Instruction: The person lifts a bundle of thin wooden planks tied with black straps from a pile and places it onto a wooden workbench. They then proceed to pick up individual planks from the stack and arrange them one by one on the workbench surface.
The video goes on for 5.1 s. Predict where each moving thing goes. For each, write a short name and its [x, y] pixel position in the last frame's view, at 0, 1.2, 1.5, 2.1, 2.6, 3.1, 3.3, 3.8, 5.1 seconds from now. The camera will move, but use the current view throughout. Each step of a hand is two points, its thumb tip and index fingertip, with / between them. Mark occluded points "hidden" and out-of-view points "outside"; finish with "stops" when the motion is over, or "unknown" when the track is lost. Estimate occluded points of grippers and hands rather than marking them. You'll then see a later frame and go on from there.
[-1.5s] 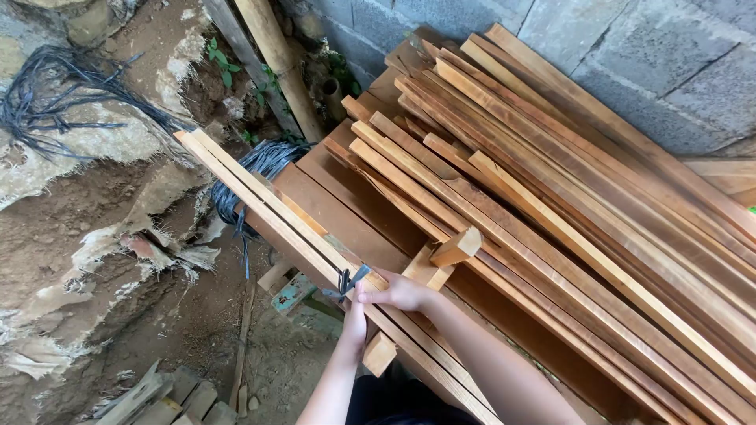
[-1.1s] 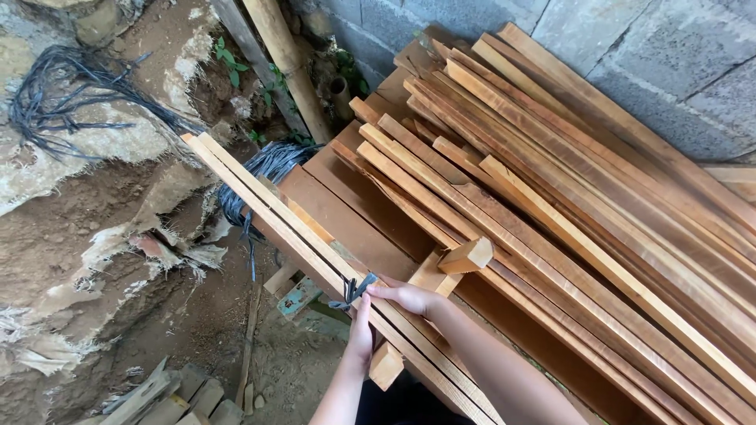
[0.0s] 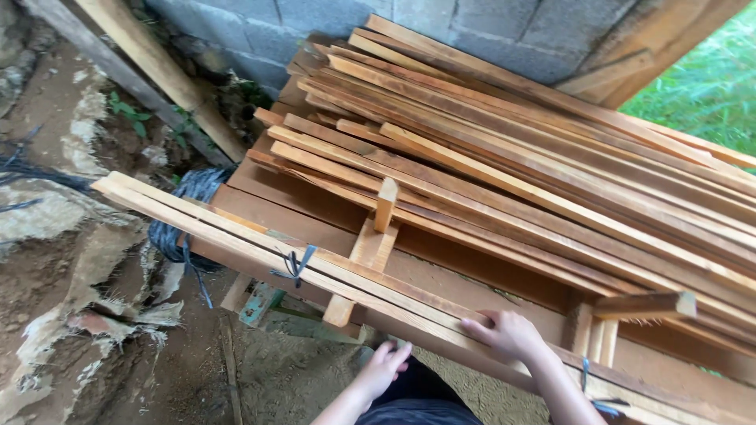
strapped bundle of wooden planks: [431, 325] [424, 330] [423, 328] [433, 313] [431, 310] [450, 318] [454, 315] [433, 321] [454, 329]
left hand: [408, 347]/[398, 343] [414, 317]/[423, 324] [420, 315]/[431, 320] [423, 314]/[418, 324] [418, 325]/[420, 326] [443, 359]/[433, 368] [498, 372]/[483, 386] [589, 357]/[561, 324] [465, 389]/[485, 308]
right hand: [465, 323]/[482, 315] [439, 309]/[438, 334] [441, 305]/[440, 332] [457, 290]/[474, 306] [459, 293]/[479, 304] [487, 318]/[501, 304] [531, 369]/[525, 372] [564, 392]/[534, 391] [505, 396]/[536, 328]

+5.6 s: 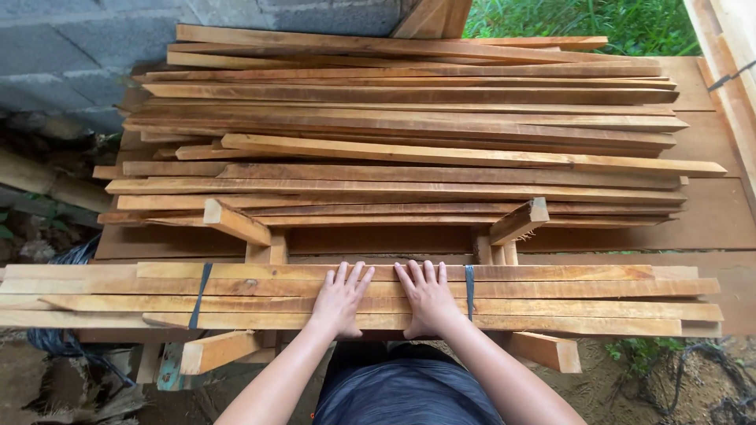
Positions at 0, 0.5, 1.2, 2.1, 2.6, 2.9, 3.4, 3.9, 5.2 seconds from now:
strapped bundle of wooden planks: [339, 297] [335, 291] [304, 306] [292, 290] [300, 295] [330, 295] [333, 305] [333, 306] [328, 318]
left hand: [358, 335]/[368, 265] [364, 284]/[348, 257] [158, 314]/[167, 340] [181, 306]/[205, 310] [181, 305]/[210, 320] [203, 303]/[206, 310] [360, 315]/[349, 278] [363, 313]/[352, 270] [345, 335]/[346, 299]
right hand: [408, 335]/[401, 262] [364, 288]/[377, 245] [183, 296]/[201, 263] [171, 276]/[208, 276] [236, 283]/[235, 253] [370, 276]/[381, 254] [369, 289]/[397, 276] [362, 280]/[393, 281] [390, 338]/[402, 304]

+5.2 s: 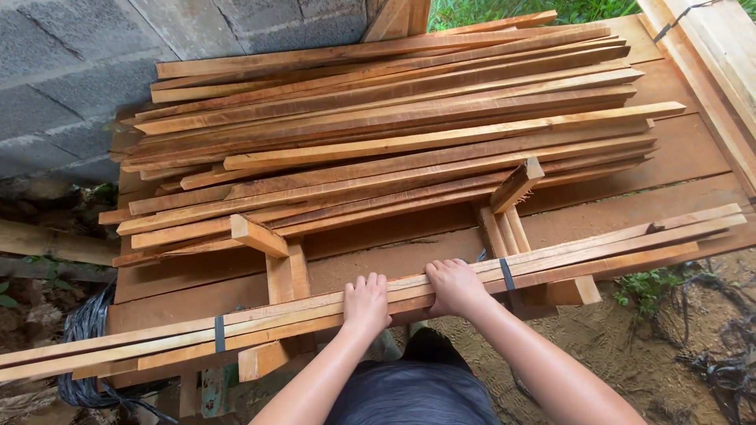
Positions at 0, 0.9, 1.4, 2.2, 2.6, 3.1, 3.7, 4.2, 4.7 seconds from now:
strapped bundle of wooden planks: [366, 305] [373, 299] [376, 297] [368, 300] [376, 313] [374, 313] [371, 313] [375, 314] [381, 334]
left hand: [385, 318]/[378, 284] [410, 280]/[385, 281] [505, 239]/[492, 254] [502, 254]/[474, 272] [422, 319]/[409, 281] [375, 326]/[370, 292] [374, 329]/[367, 296] [362, 317]/[366, 317] [354, 334]/[378, 354]
right hand: [430, 310]/[434, 276] [432, 310]/[444, 283] [513, 276]/[491, 272] [507, 271]/[481, 280] [432, 318]/[434, 282] [411, 331]/[408, 289] [397, 327]/[407, 291] [378, 289]/[395, 293] [365, 299]/[386, 317]

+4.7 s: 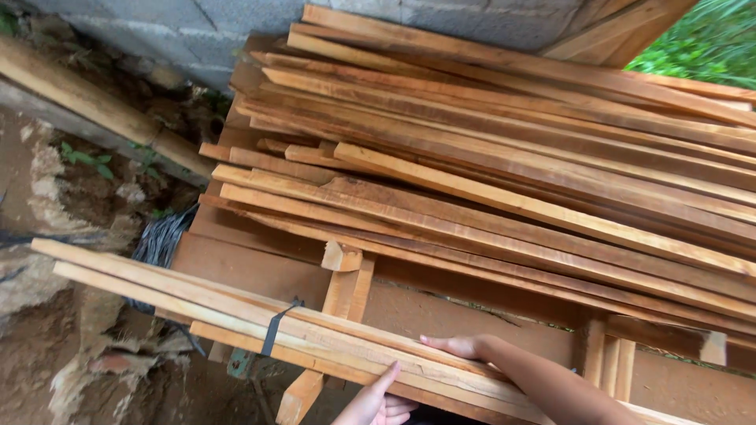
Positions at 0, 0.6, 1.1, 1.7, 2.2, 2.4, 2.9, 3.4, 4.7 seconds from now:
strapped bundle of wooden planks: [419, 378] [424, 341] [422, 347] [430, 357] [425, 338] [423, 340] [415, 341] [427, 355] [421, 346]
left hand: [394, 367]/[406, 390] [405, 360]/[414, 358] [399, 362]/[402, 362] [462, 379]/[450, 378] [519, 377]/[509, 321] [519, 378]/[503, 321] [500, 373]/[493, 317] [439, 346]/[425, 304] [435, 323]/[424, 301]
right hand: [420, 339]/[428, 356] [428, 318]/[465, 328] [421, 333]/[457, 334] [487, 364]/[482, 359] [572, 396]/[543, 384] [578, 389]/[553, 366] [569, 393]/[538, 378] [500, 350]/[523, 338] [474, 330]/[489, 325]

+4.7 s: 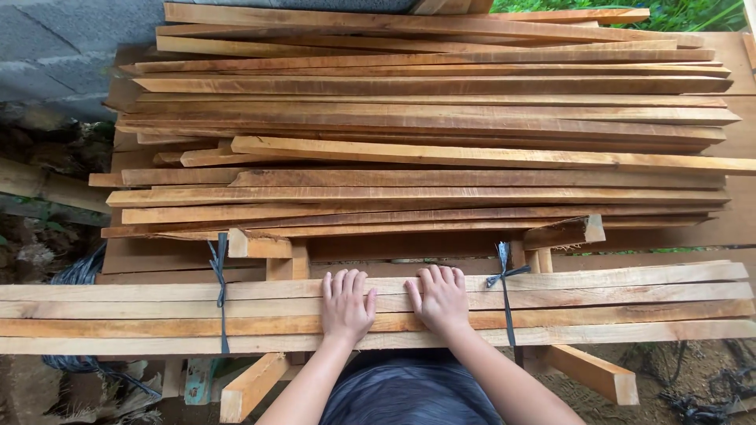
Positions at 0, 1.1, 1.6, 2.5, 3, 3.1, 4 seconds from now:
left hand: [375, 289]/[362, 272] [367, 275]/[361, 278] [346, 332]/[351, 332] [315, 319]/[324, 318] [313, 309]/[324, 323] [316, 308]/[325, 334] [309, 318]/[313, 321]
right hand: [408, 283]/[422, 274] [396, 264]/[428, 282] [389, 269]/[410, 271] [354, 296]/[381, 271] [357, 284]/[375, 262] [377, 287]/[389, 259] [405, 291]/[422, 270]

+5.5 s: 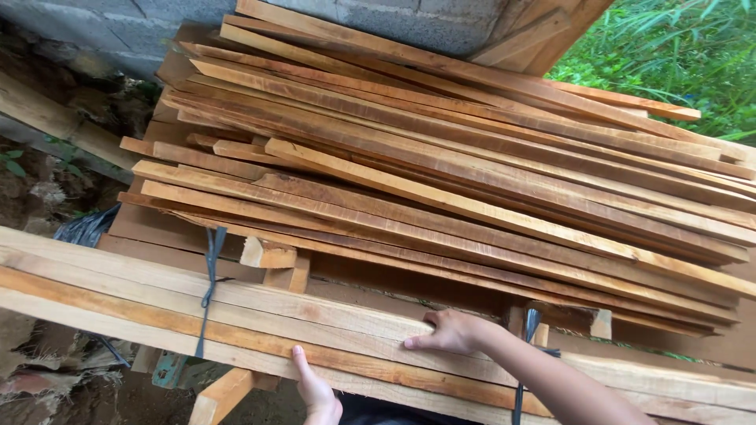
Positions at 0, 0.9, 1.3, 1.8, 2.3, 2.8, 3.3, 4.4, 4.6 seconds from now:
strapped bundle of wooden planks: [360, 348] outside outside outside outside outside outside outside outside
left hand: [294, 348]/[304, 349] outside/[439, 419] outside outside outside outside outside outside outside
right hand: [405, 344]/[430, 317] outside/[671, 415] outside outside outside outside outside outside outside

